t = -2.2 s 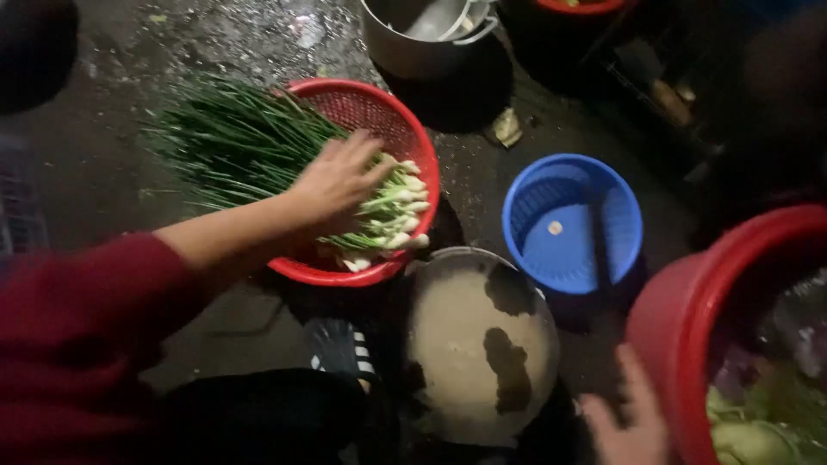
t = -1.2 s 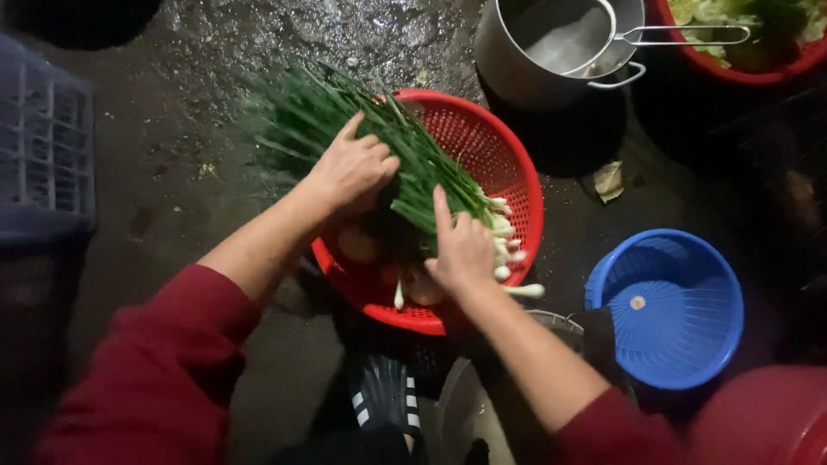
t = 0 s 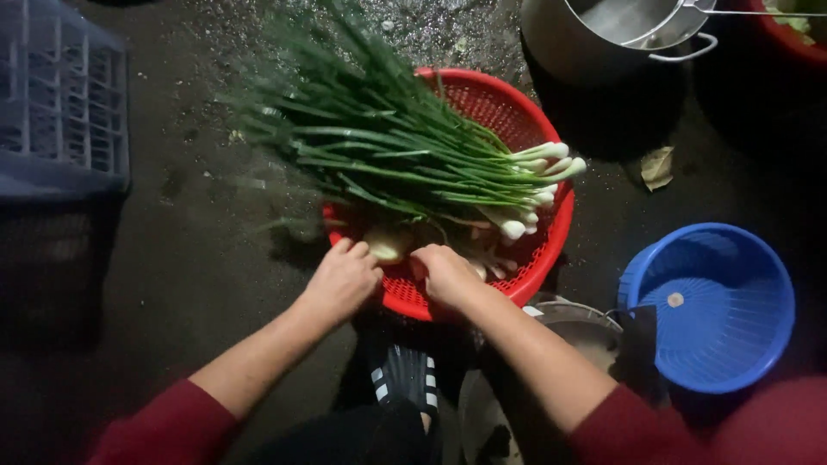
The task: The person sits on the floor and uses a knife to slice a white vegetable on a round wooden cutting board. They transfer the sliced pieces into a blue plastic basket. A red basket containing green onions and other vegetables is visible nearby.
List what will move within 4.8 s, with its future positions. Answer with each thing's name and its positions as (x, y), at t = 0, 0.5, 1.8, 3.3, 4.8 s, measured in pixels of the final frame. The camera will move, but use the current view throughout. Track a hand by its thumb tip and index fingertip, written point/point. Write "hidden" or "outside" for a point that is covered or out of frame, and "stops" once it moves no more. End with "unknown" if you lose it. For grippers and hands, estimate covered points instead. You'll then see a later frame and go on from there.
large kitchen knife: (638, 346) (638, 346) (724, 431) (482, 432) (618, 456)
peeled white vegetable: (385, 244) (386, 258) outside outside (580, 435)
left hand: (375, 278)/(372, 280) (383, 275)/(381, 280) outside outside (569, 448)/(589, 429)
right hand: (417, 271)/(414, 275) (445, 216)/(439, 210) outside outside outside

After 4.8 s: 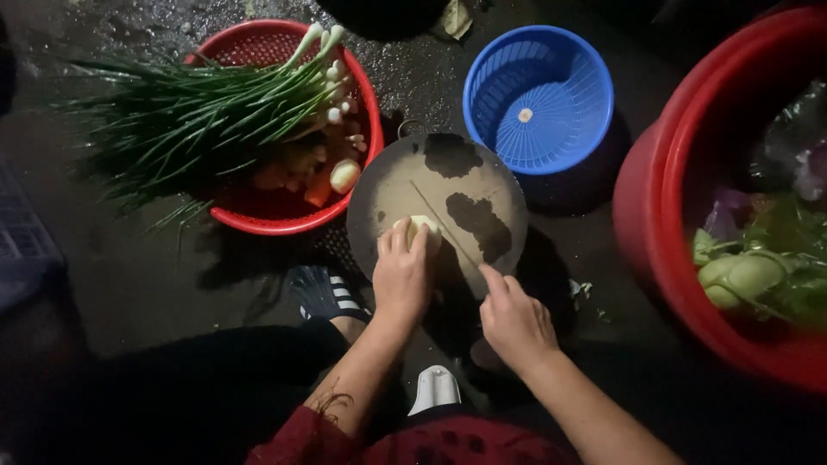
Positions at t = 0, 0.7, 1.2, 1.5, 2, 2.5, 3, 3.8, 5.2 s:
large kitchen knife: (448, 234) (447, 238) (441, 234) (438, 233) (435, 231) (426, 221) (432, 231) stops
left hand: (426, 252)/(423, 227) (420, 254)/(422, 242) (419, 257)/(421, 243) (418, 261)/(422, 249) (420, 259)/(421, 243) (422, 256)/(423, 237) (421, 254)/(421, 243) (421, 256)/(421, 240) (420, 255)/(420, 247)
right hand: (488, 298)/(482, 268) (485, 295)/(491, 301) (477, 295)/(488, 304) (474, 290)/(484, 296) (478, 291)/(482, 289) (464, 273)/(464, 268) (470, 282)/(476, 290) (461, 269)/(467, 280) (465, 283)/(468, 282)

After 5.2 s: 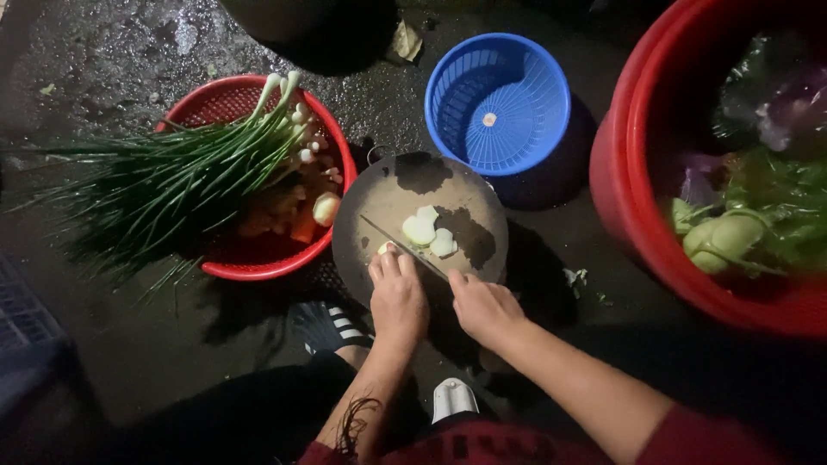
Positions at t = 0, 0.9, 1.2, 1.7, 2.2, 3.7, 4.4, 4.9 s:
large kitchen knife: (408, 249) (406, 246) (406, 250) (405, 250) (412, 262) (406, 256) (406, 262) (407, 267)
right hand: (452, 294)/(457, 292) (453, 283)/(456, 292) (452, 291)/(457, 296) (450, 287)/(456, 289) (464, 304)/(470, 313) (447, 290)/(455, 303) (444, 294)/(454, 303) (456, 305)/(465, 310)

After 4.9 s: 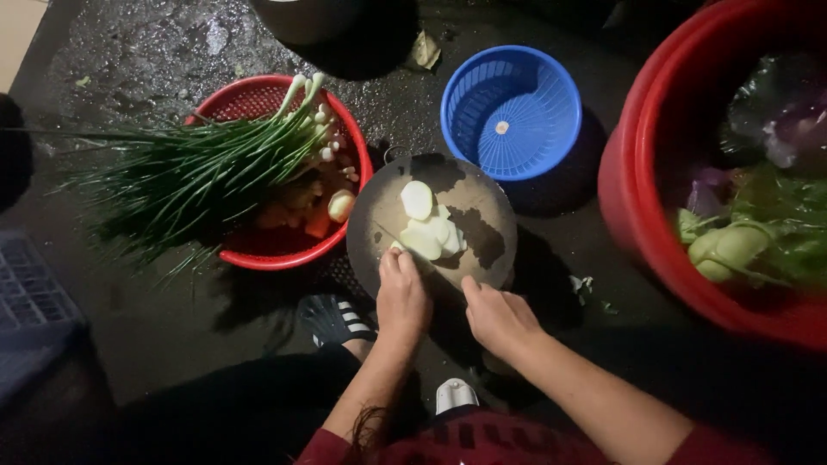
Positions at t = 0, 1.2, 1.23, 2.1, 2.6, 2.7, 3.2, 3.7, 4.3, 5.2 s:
large kitchen knife: (419, 257) (422, 263) (422, 263) (422, 264) (415, 259) (414, 261) (419, 264) (417, 271) (416, 260) (457, 263)
peeled white vegetable: (397, 252) (395, 254) (396, 253) (396, 254) (396, 255) (397, 254) (396, 254) (393, 256) (399, 263) (391, 274)
left hand: (411, 274)/(406, 260) (407, 277)/(404, 262) (406, 277)/(404, 262) (409, 282)/(405, 264) (420, 280)/(394, 253) (420, 279)/(393, 250) (419, 276)/(394, 250) (420, 276)/(391, 254) (418, 281)/(383, 255) (422, 249)/(415, 251)
right hand: (464, 294)/(472, 302) (460, 292)/(465, 306) (457, 290)/(463, 304) (455, 296)/(465, 305) (441, 285)/(455, 295) (447, 292)/(463, 300) (451, 297)/(469, 303) (453, 301)/(458, 304) (455, 309)/(458, 317) (494, 312)/(497, 276)

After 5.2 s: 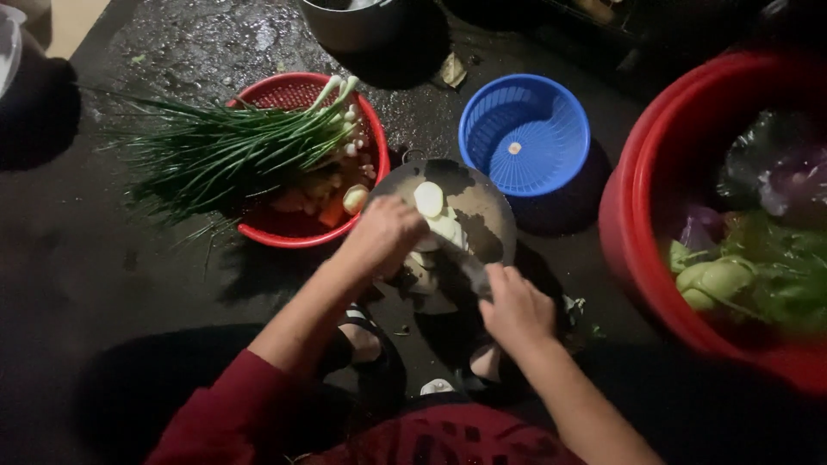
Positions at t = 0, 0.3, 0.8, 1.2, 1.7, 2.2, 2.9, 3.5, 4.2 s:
large kitchen knife: (455, 254) (528, 209) (526, 203) (519, 204) (518, 209) (508, 214) (500, 241) stops
stack of large white vegetable slices: (425, 237) (425, 237) (430, 197) (438, 197) (424, 238) (402, 220) (397, 203) stops
left hand: (425, 235)/(418, 237) (438, 239)/(434, 234) (437, 218)/(430, 199) (437, 195)/(431, 191) (452, 234)/(454, 225) (408, 225)/(406, 215) (437, 229)/(441, 222) (443, 224)/(447, 214) (436, 210)/(434, 203)
right hand: (483, 304)/(490, 271) (547, 271)/(573, 248) (542, 268)/(566, 246) (539, 269)/(562, 246) (536, 269)/(560, 246) (525, 272)/(547, 252) (499, 291)/(517, 284) (498, 292)/(500, 297) (501, 295)/(504, 296)

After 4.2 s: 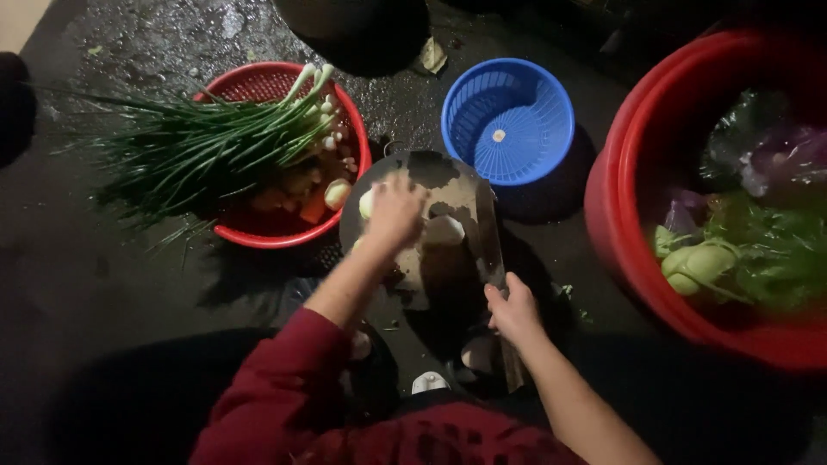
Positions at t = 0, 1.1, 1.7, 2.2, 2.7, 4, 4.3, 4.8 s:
large kitchen knife: (488, 239) (476, 247) (468, 246) (469, 245) (462, 259) (480, 259) (472, 259) (520, 171)
stack of small white vegetable slices: (443, 231) (448, 230) (442, 228) (441, 228) (444, 228) (444, 228) (448, 224) (494, 140)
left hand: (421, 205)/(418, 198) (438, 235)/(434, 224) (445, 256)/(444, 233) (435, 228)/(424, 215) (436, 243)/(422, 216) (448, 252)/(430, 208) (444, 251)/(433, 213) (491, 169)/(478, 114)
right hand: (490, 290)/(493, 290) (482, 302)/(487, 303) (478, 295)/(483, 298) (478, 297)/(485, 303) (475, 297)/(483, 281) (484, 304)/(486, 309) (474, 311)/(475, 316) (522, 227)/(537, 211)

